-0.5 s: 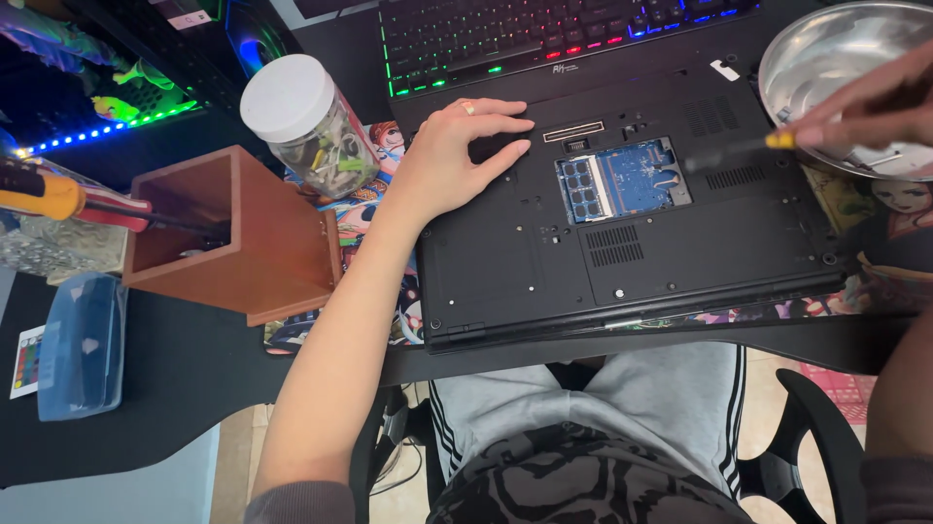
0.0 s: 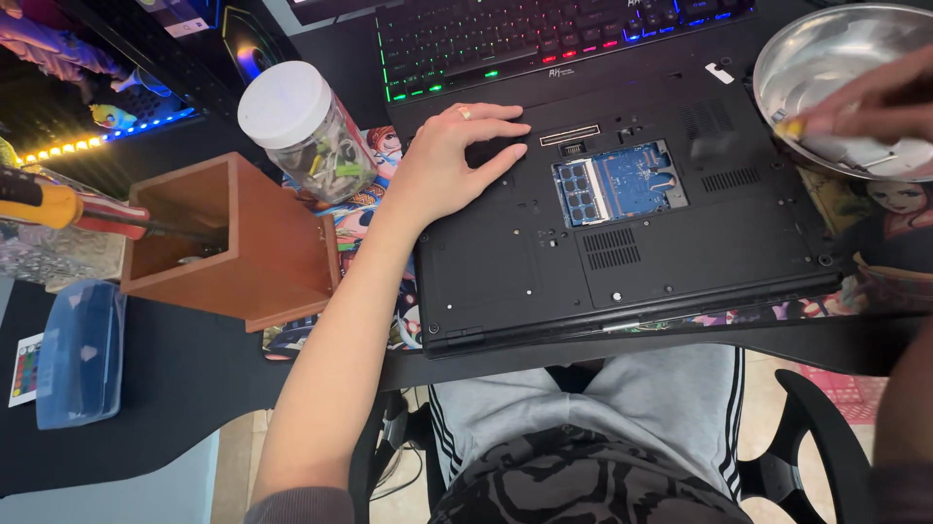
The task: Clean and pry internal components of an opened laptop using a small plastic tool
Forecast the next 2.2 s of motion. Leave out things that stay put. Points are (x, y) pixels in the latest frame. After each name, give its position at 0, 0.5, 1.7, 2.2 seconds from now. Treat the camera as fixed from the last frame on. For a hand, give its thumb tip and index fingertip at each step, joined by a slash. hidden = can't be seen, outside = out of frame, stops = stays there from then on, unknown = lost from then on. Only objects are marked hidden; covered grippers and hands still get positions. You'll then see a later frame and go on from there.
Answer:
small black brush with yellow handle: (787, 130) (825, 169) (818, 260) (810, 238)
right hand: (815, 130)/(788, 120) (859, 166)/(832, 149) (852, 284)/(828, 244) (823, 257)/(818, 223)

